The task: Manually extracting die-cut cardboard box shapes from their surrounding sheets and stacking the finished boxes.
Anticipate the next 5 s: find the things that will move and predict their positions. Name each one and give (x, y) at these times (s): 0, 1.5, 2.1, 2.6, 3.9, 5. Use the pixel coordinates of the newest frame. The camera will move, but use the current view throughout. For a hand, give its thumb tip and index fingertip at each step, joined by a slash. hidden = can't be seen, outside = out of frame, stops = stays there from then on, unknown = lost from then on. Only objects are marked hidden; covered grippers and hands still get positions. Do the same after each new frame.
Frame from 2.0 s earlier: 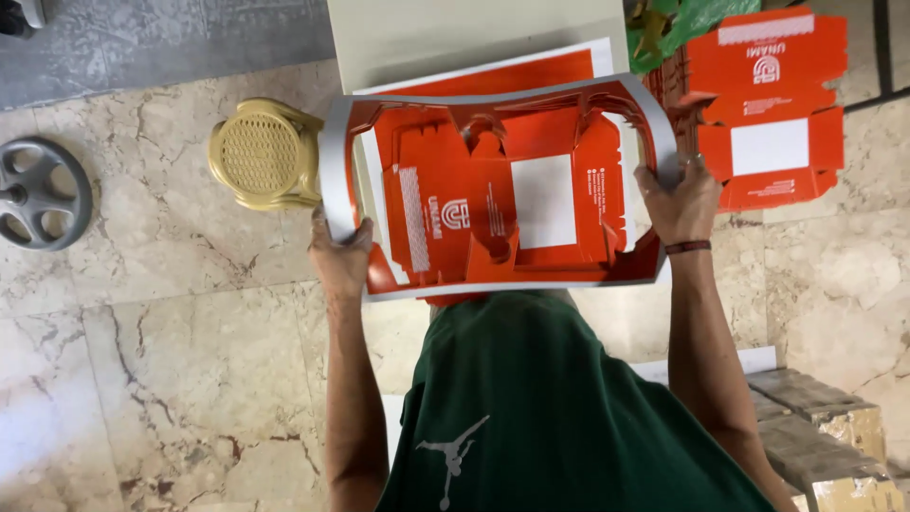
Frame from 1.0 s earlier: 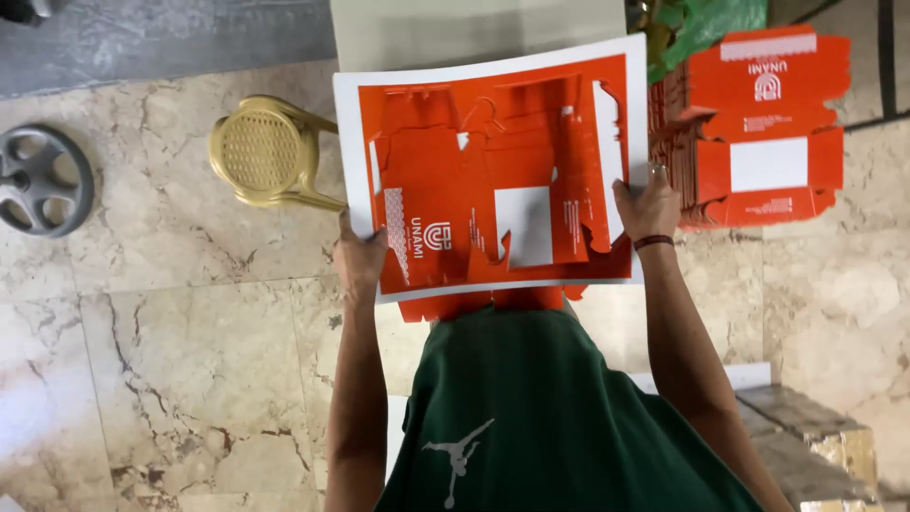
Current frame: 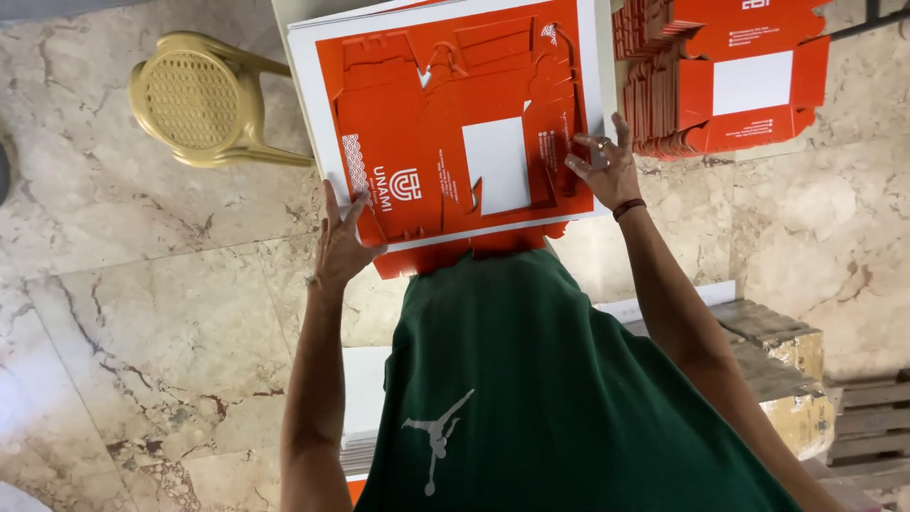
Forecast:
orange and white cardboard offcut frames: (452, 121) (472, 119) (476, 118) (470, 113) (463, 105) (465, 100)
left hand: (387, 246)/(365, 192) (361, 157)/(336, 152) (352, 145)/(310, 122) (355, 65)/(302, 15) (346, 42)/(315, 22) (341, 41)/(329, 12)
right hand: (563, 160)/(574, 140) (594, 127)/(617, 113) (582, 109)/(613, 101) (582, 115)/(614, 106) (580, 107)/(603, 93) (582, 103)/(608, 89)

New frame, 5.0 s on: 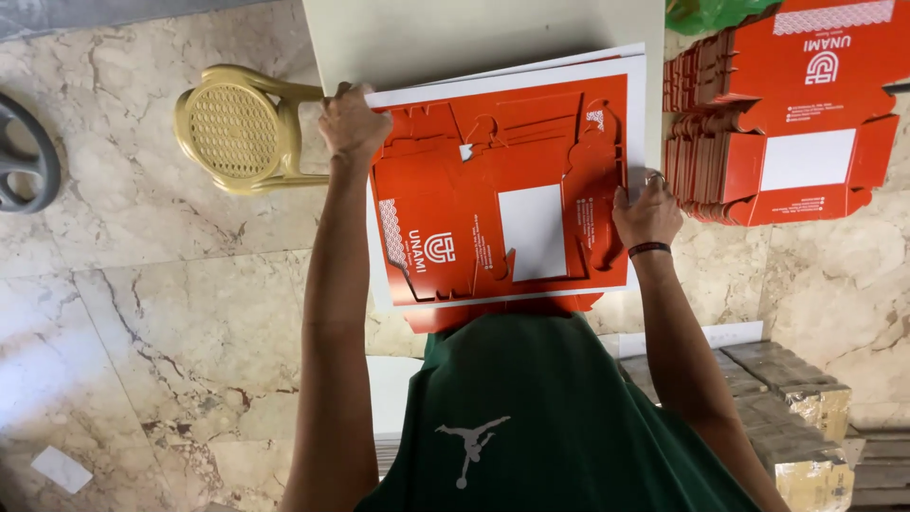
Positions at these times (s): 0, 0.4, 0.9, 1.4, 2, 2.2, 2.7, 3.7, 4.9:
orange and white cardboard offcut frames: (500, 188) (500, 190) (506, 194) outside outside outside outside stops
left hand: (381, 117)/(370, 87) (384, 215)/(347, 206) (381, 239)/(350, 222) (320, 38)/(283, 10) outside (378, 37)/outside (387, 48)/(408, 26) (577, 95)/(523, 69) (494, 82)/(468, 90)
right hand: (620, 188)/(648, 175) (618, 195)/(645, 180) (627, 189)/(654, 169) outside outside (567, 6)/outside (585, 28)/outside (659, 281)/(599, 261) (664, 243)/(640, 254)

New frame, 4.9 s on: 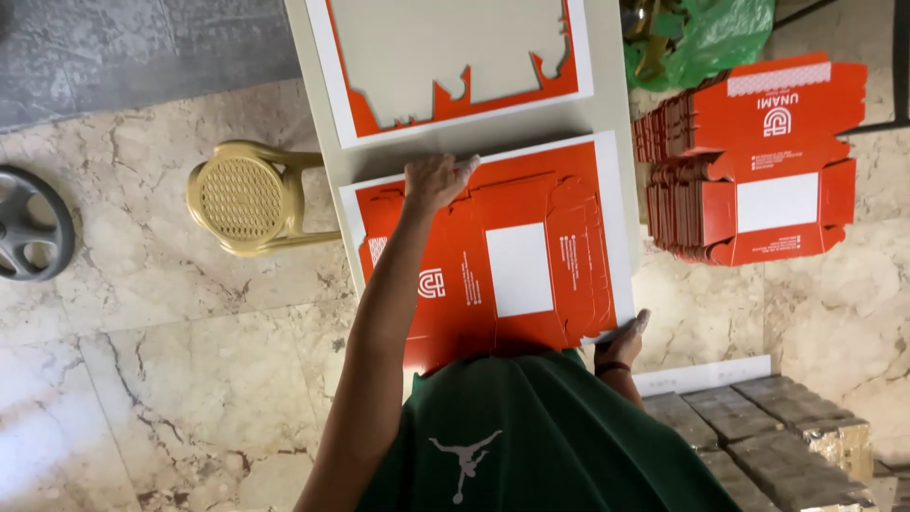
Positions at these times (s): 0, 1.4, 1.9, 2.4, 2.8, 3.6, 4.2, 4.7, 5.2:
bunch of orange die-cut box blanks: (491, 273) (447, 316) (487, 316) (504, 260) (728, 215) (761, 172) (773, 164) stops
left hand: (475, 162)/(453, 166) (366, 339)/(363, 332) (368, 327)/(354, 273) (392, 274)/(381, 249) (636, 131)/(634, 97) (700, 115)/(688, 98) (687, 158)/(702, 124) (390, 279)/(363, 265) (386, 201)/(367, 170)
right hand: (646, 299)/(627, 308) (552, 302)/(564, 284) (597, 314)/(619, 270) (630, 310)/(627, 305) (756, 305)/(738, 314) (778, 243)/(783, 258) (756, 271)/(743, 276) (625, 288)/(630, 296) (607, 302)/(634, 300)

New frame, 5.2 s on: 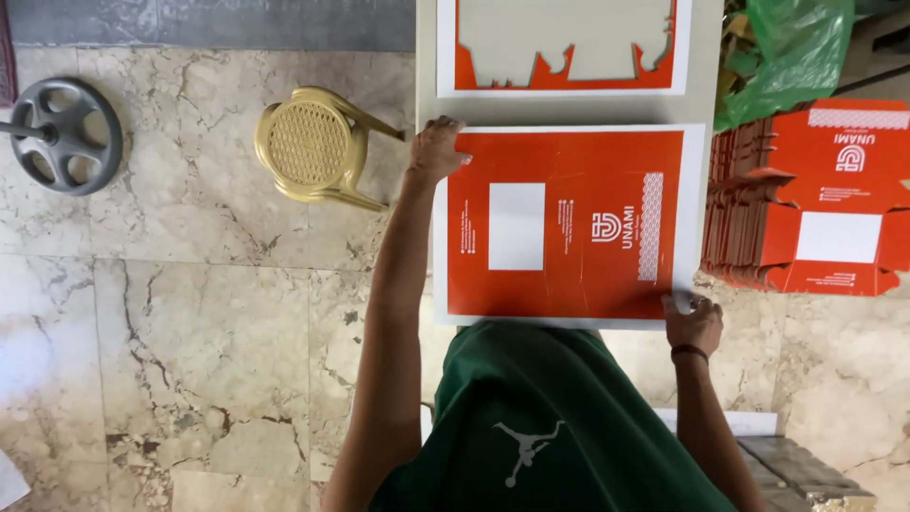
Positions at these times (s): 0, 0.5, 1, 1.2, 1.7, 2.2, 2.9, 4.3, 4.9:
bunch of orange printed sheets with white borders: (564, 225) (567, 220) (566, 217) (563, 222) (562, 220) (559, 222) (556, 220) (560, 246) (559, 249)
left hand: (473, 155)/(463, 121) (469, 152)/(462, 123) (469, 148)/(462, 119) (469, 147)/(461, 122) (463, 146)/(450, 129) (455, 145)/(451, 121) (434, 198)/(433, 188) (460, 306)/(456, 290) (489, 305)/(462, 275)
right hand: (666, 296)/(692, 299) (666, 301)/(690, 298) (667, 299)/(690, 295) (666, 300)/(689, 295) (666, 299)/(689, 296) (662, 298)/(684, 296) (659, 296)/(680, 295) (668, 324)/(669, 334) (663, 320)/(654, 326)

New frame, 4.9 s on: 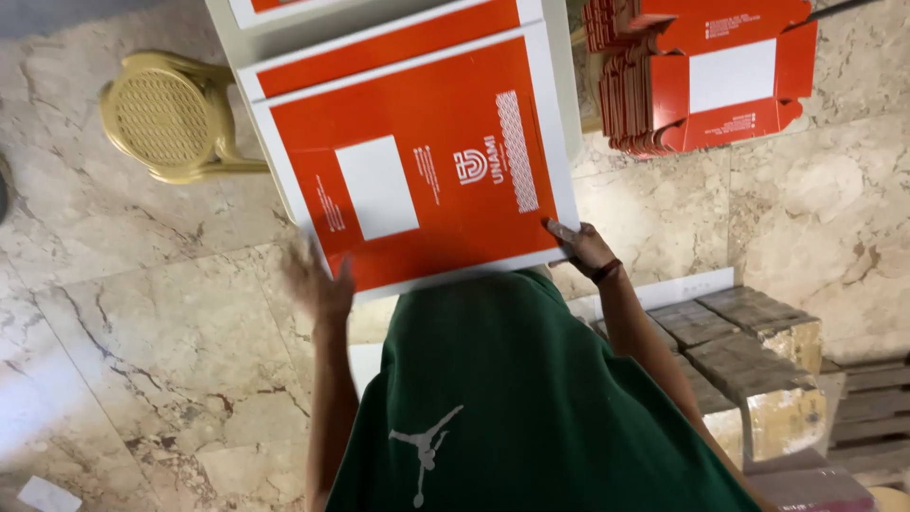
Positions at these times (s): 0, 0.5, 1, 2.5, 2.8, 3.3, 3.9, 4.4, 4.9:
bunch of orange printed sheets with white borders: (422, 174) (414, 169) (419, 170) (435, 169) (431, 164) (436, 161) (432, 160) (432, 155) (442, 154)
left hand: (362, 252)/(326, 228) (535, 202)/(492, 132) (482, 171)/(499, 105) (454, 236)/(488, 180) (431, 236)/(460, 190) (422, 238)/(458, 185) (361, 249)/(403, 202) (357, 228)/(392, 174) (378, 179)/(380, 137)
right hand: (542, 221)/(541, 228) (538, 233)/(553, 251) (547, 119)/(549, 137) (496, 266)/(482, 239) (491, 241)/(491, 233) (479, 252)/(487, 256) (392, 281)/(409, 264) (393, 282)/(401, 273) (399, 289)/(400, 289)

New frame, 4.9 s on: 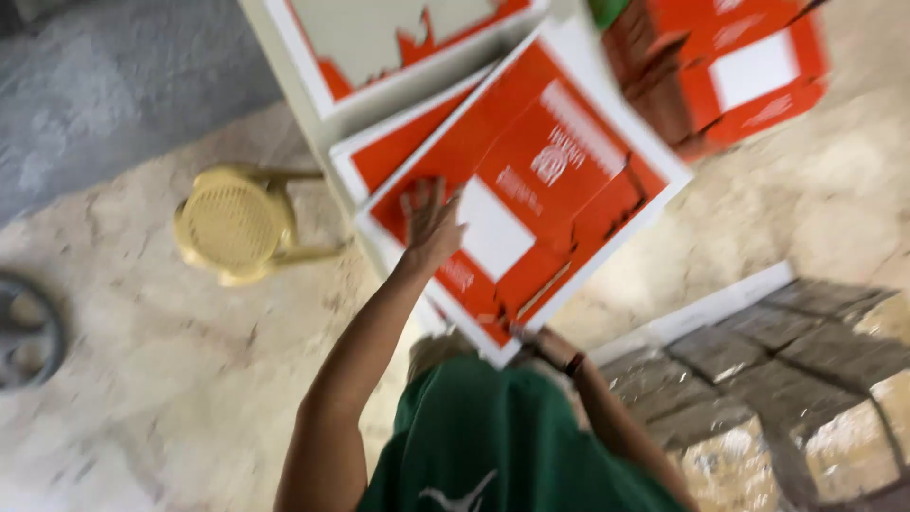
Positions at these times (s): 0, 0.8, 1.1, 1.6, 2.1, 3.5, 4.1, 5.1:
bunch of orange printed sheets with white borders: (523, 196) (529, 231) (525, 195) (514, 229) (492, 224) (501, 215) stops
left hand: (463, 233)/(459, 195) (466, 223)/(457, 219) (456, 248)/(437, 256) (533, 299)/(530, 322) (611, 298)/(598, 299) (530, 280)/(528, 221) (530, 279)/(532, 212) (521, 269)/(528, 208)
right hand: (508, 333)/(504, 336) (562, 324)/(561, 321) (592, 286)/(597, 291) (645, 183)/(676, 160) (630, 216)/(609, 219) (584, 277)/(566, 284) (553, 281)/(557, 300) (548, 277)/(543, 277)

